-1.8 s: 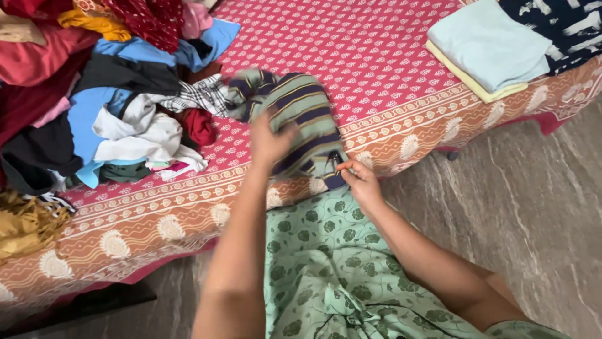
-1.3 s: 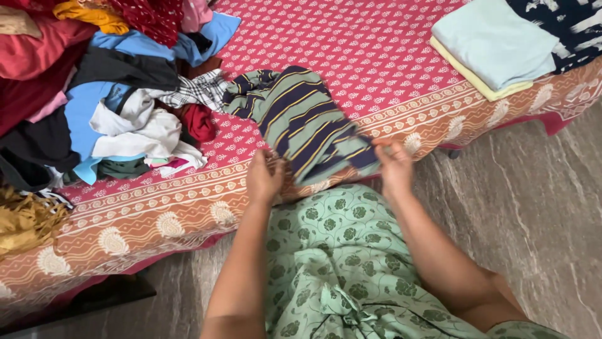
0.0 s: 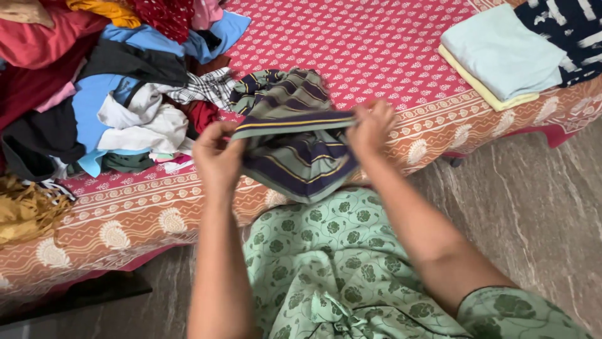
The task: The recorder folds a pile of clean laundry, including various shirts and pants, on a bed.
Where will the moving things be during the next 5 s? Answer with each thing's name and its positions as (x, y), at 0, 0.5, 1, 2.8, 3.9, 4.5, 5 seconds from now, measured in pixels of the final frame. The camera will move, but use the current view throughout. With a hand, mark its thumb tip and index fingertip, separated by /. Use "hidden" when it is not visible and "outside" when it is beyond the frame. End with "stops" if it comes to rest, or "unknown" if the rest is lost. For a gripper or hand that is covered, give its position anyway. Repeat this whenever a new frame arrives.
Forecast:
green and navy striped long-sleeve shirt: (293, 132) (314, 126) (336, 119) (295, 71) outside (332, 98) (309, 78)
left hand: (242, 136)/(239, 131) (220, 145)/(219, 144) (228, 175)/(228, 173) (111, 156)/(109, 161) (156, 88)/(144, 83) (341, 216)/(329, 213) (379, 219)/(387, 206)
right hand: (355, 125)/(354, 113) (432, 48)/(428, 43) (500, 45)/(507, 29) (550, 44)/(545, 39) outside (472, 101)/(470, 99) (371, 132)/(366, 128)

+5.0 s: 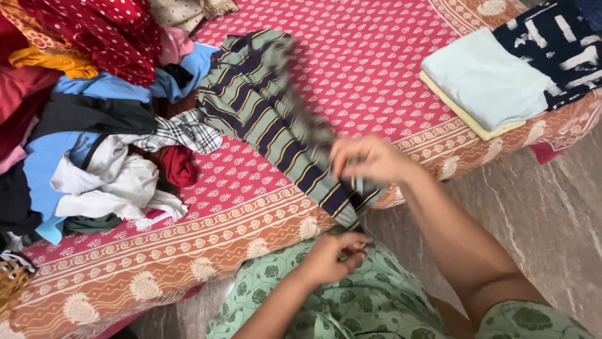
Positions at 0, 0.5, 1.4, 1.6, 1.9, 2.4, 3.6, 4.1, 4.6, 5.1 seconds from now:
green and navy striped long-sleeve shirt: (277, 122) (282, 147) (263, 53) (251, 43) (291, 124) (294, 132) (300, 154) (235, 94) (239, 41) (306, 182)
left hand: (361, 258)/(367, 243) (284, 159)/(278, 150) unknown
right hand: (343, 174)/(338, 171) (333, 257)/(309, 268) outside (511, 6)/outside (446, 141)/(444, 140) (448, 155)/(449, 150) (471, 152)/(470, 149) (455, 12)/(454, 5) (512, 22)/(512, 6) (483, 178)/(476, 176)

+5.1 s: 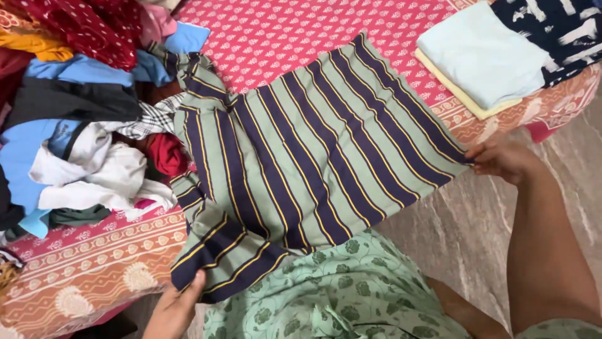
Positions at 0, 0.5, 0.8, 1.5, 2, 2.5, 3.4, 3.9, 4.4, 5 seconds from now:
green and navy striped long-sleeve shirt: (301, 160) (294, 130) (294, 125) (289, 128) (296, 134) (295, 123) (292, 124) (293, 123) (302, 122) (306, 121)
left hand: (197, 277)/(202, 264) (165, 132)/(170, 123) (186, 157)/(176, 155) (180, 195)/(177, 194) (177, 215)/(174, 221) (183, 178)/(180, 176) (175, 212)/(164, 200) (150, 168)/(146, 169) outside (230, 166)/(216, 171)
right hand: (477, 155)/(470, 154) (457, 71)/(447, 74) (430, 100)/(438, 96) (440, 101)/(453, 92) (454, 120)/(467, 111) (286, 151)/(287, 132) (270, 160)/(273, 136) stops

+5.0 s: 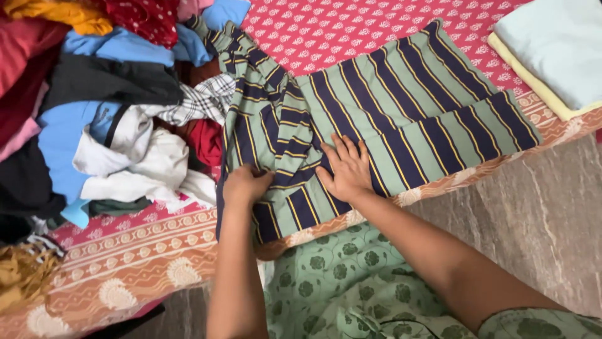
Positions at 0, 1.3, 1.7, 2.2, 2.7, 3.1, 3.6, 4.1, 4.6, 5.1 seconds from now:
green and navy striped long-sleeve shirt: (357, 127) (358, 131) (358, 132) (358, 135) (356, 133) (354, 135) (348, 138) (348, 136) (337, 138) (338, 136)
left hand: (272, 173)/(256, 177) (227, 210)/(233, 213) (251, 228)/(246, 220) (246, 224)/(244, 223) (231, 212)/(228, 215) (220, 213)/(223, 215) (232, 241)/(226, 245) (216, 233)/(220, 234) (237, 228)/(233, 232) (222, 227)/(220, 228)
right hand: (319, 170)/(325, 144) (317, 168)/(322, 143) (318, 169)/(323, 144) (319, 169)/(323, 144) (319, 168)/(323, 144) (319, 168)/(323, 144) (300, 175)/(297, 157) (248, 197)/(233, 180) (245, 198)/(241, 197) (245, 195)/(244, 191)

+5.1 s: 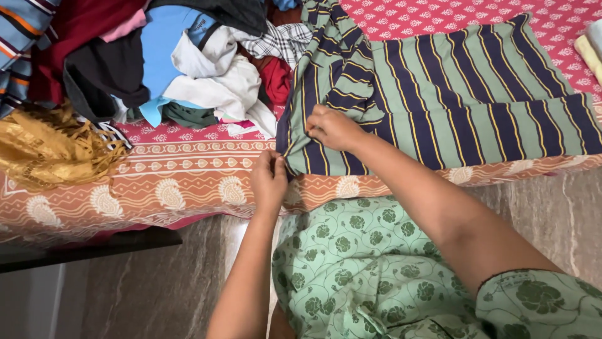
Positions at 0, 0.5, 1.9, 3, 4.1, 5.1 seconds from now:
green and navy striped long-sleeve shirt: (421, 102) (425, 103) (425, 112) (424, 122) (398, 120) (411, 123)
left hand: (282, 158)/(279, 159) (293, 171)/(298, 148) (314, 139)/(294, 125) (345, 161)/(334, 135) (384, 66)/(381, 53) (399, 72)/(393, 55)
right hand: (310, 136)/(309, 132) (296, 127)/(300, 122) (413, 130)/(422, 115) (534, 139)/(557, 117) (538, 26)/(547, 26) (490, 60)/(510, 43)

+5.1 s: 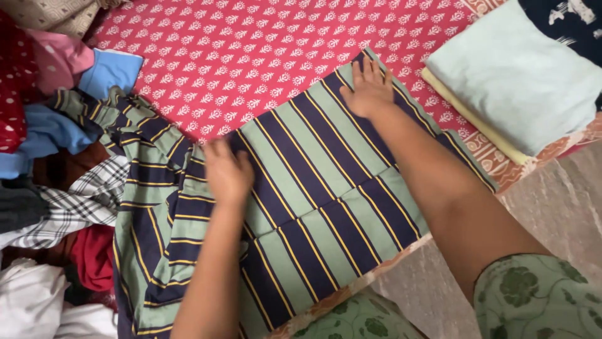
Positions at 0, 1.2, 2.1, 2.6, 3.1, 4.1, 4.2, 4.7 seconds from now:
green and navy striped long-sleeve shirt: (287, 198) (287, 212) (283, 211) (287, 211) (279, 209) (285, 214) (285, 219) (287, 207)
left hand: (243, 156)/(226, 141) (263, 247)/(261, 241) (312, 267)/(291, 233) (313, 265)/(289, 232) (218, 278)/(209, 272) (219, 275)/(193, 262) (211, 276)/(175, 268) (198, 289)/(178, 281)
right hand: (338, 92)/(351, 64) (444, 141)/(438, 140) (363, 226)/(364, 187) (376, 205)/(382, 169) (324, 146)/(329, 134) (186, 73)/(181, 23) (233, 74)/(256, 12) (421, 173)/(424, 161)

